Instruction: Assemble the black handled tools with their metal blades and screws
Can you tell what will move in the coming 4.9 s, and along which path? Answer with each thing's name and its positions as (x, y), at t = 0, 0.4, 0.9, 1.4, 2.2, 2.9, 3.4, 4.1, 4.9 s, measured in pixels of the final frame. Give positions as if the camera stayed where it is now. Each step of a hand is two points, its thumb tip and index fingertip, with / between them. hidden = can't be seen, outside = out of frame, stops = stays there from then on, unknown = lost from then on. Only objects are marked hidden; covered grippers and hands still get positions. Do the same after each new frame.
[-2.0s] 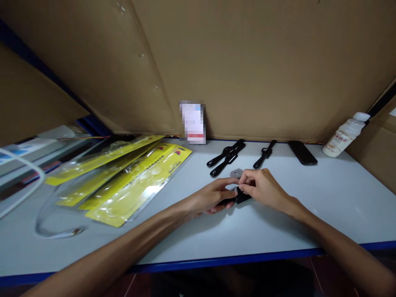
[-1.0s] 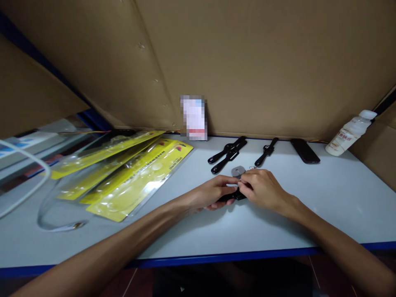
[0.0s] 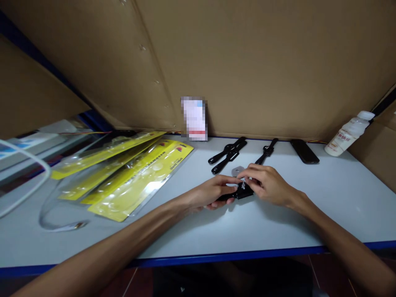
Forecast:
left hand: (240, 189)/(247, 184) (239, 190)/(248, 186) (241, 190)/(248, 186) (241, 190)/(244, 193) stops
right hand: (248, 180)/(237, 182) (244, 186)/(243, 190) (244, 184)/(249, 191) (246, 187)/(235, 191) (243, 183)/(241, 189) (242, 184)/(240, 191) (244, 184)/(241, 188) (243, 181)/(243, 186) (240, 185)/(239, 192)

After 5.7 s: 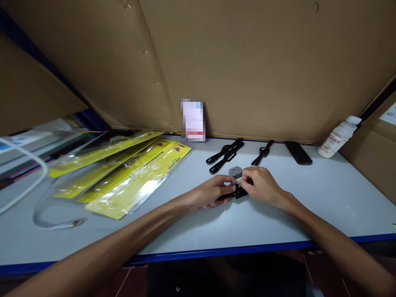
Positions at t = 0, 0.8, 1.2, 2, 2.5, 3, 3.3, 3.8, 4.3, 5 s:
right hand: (240, 180)/(246, 187) (236, 182)/(240, 186) (239, 178)/(244, 190) (236, 182)/(244, 193) (236, 186)/(244, 196) (237, 184)/(245, 195) (237, 185)/(243, 196) (237, 184)/(242, 195) (238, 186)/(245, 197) (241, 192)/(238, 187)

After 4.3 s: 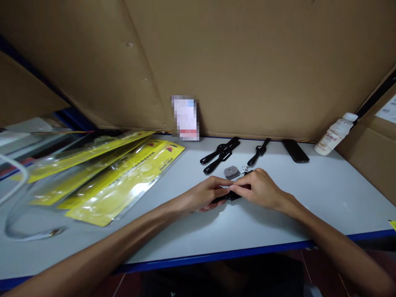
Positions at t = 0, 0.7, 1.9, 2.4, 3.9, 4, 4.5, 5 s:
black two-handled spokeshave: (233, 195) (234, 194) (266, 151) (285, 151) (279, 154) stops
black two-handled spokeshave: (225, 154) (225, 154) (225, 154) (225, 154) (224, 146) (216, 146) (213, 143) (231, 150)
flat gray metal blade: (231, 171) (231, 171) (231, 171) (231, 171) (231, 171) (231, 171) (234, 171) (246, 159)
left hand: (233, 191)/(241, 190) (233, 191)/(240, 191) (216, 160)/(221, 160) (207, 164)/(209, 152) (222, 150)/(216, 157) (218, 147)/(215, 155) (215, 147)/(216, 149) (230, 151)/(230, 162)
right hand: (233, 186)/(241, 198) (236, 192)/(234, 187) (269, 144)/(268, 158) (281, 155)/(286, 155) (245, 170)/(243, 169) (240, 174)/(235, 166) (235, 180)/(238, 169) (240, 161)/(249, 157)

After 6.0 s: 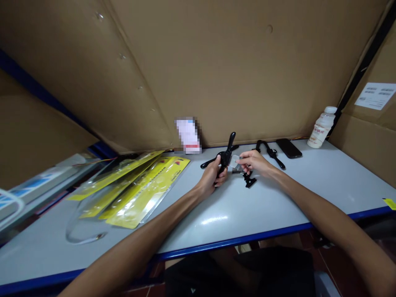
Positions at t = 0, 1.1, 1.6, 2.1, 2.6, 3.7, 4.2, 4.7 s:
black two-handled spokeshave: (225, 158) (232, 162) (232, 160) (225, 159) (228, 159) (238, 175) (234, 166) (234, 170)
flat gray metal blade: (235, 161) (232, 161) (232, 160) (225, 158) (227, 158) (237, 174) (232, 166) (233, 169)
small black cap plate: (246, 176) (246, 176) (246, 176) (246, 176) (245, 172) (245, 165) (239, 156) (239, 159)
left hand: (223, 153)/(227, 167) (234, 162)/(230, 170) (233, 161)/(228, 170) (227, 162)/(226, 167) (229, 162)/(226, 168) (239, 171)/(234, 180) (231, 165)/(230, 173) (234, 166)/(232, 175)
right hand: (235, 161)/(241, 164) (236, 163)/(238, 163) (239, 158)/(240, 159) (247, 165)/(256, 167) (246, 176)/(253, 176) (242, 170)/(242, 171) (241, 153)/(245, 150) (241, 160)/(244, 159)

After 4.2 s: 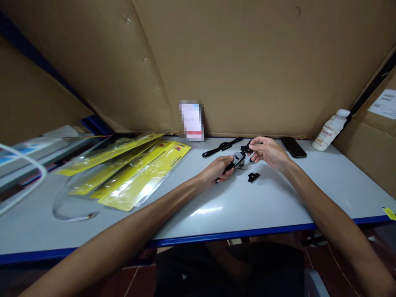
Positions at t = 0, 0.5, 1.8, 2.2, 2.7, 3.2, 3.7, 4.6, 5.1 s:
black two-handled spokeshave: (238, 159) (238, 163) (244, 169) (244, 170) (244, 170) (244, 169) (245, 170) (246, 170) (231, 151)
small black cap plate: (246, 149) (245, 152) (245, 168) (245, 169) (245, 169) (246, 168) (246, 168) (246, 168) (231, 149)
left hand: (235, 158)/(234, 165) (238, 159)/(236, 168) (242, 167)/(236, 176) (242, 168)/(237, 176) (242, 169)/(237, 176) (244, 169)/(240, 176) (244, 171)/(236, 177) (245, 171)/(235, 177) (228, 152)/(223, 158)
right hand: (248, 147)/(252, 144) (246, 154)/(250, 153) (244, 164)/(249, 169) (245, 166)/(248, 169) (245, 165)/(248, 169) (245, 164)/(249, 169) (248, 165)/(248, 168) (247, 166)/(250, 167) (259, 133)/(261, 146)

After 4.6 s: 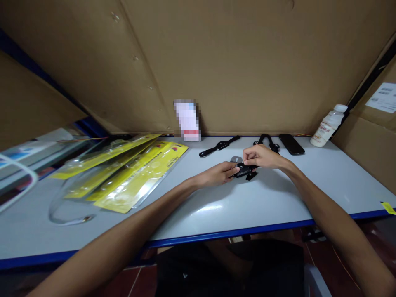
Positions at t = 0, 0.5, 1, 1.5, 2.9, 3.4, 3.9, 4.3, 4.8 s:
black two-handled spokeshave: (243, 168) (228, 149) (224, 145) (232, 156) (237, 167) stops
small black cap plate: (243, 167) (227, 148) (223, 144) (232, 154) hidden hidden hidden hidden hidden
small silver screw: hidden (239, 170) (238, 168) (240, 155) hidden (235, 162) stops
left hand: (243, 169)/(233, 176) (226, 151)/(220, 157) (220, 147)/(217, 152) (230, 156)/(225, 162) (237, 167)/(237, 169) stops
right hand: (245, 165)/(248, 166) (255, 131)/(258, 144) (243, 170)/(235, 169) (240, 158)/(241, 158) (237, 161)/(236, 163) (240, 159)/(241, 164) (240, 161)/(237, 163) (235, 161)/(243, 170) (238, 161)/(239, 165)

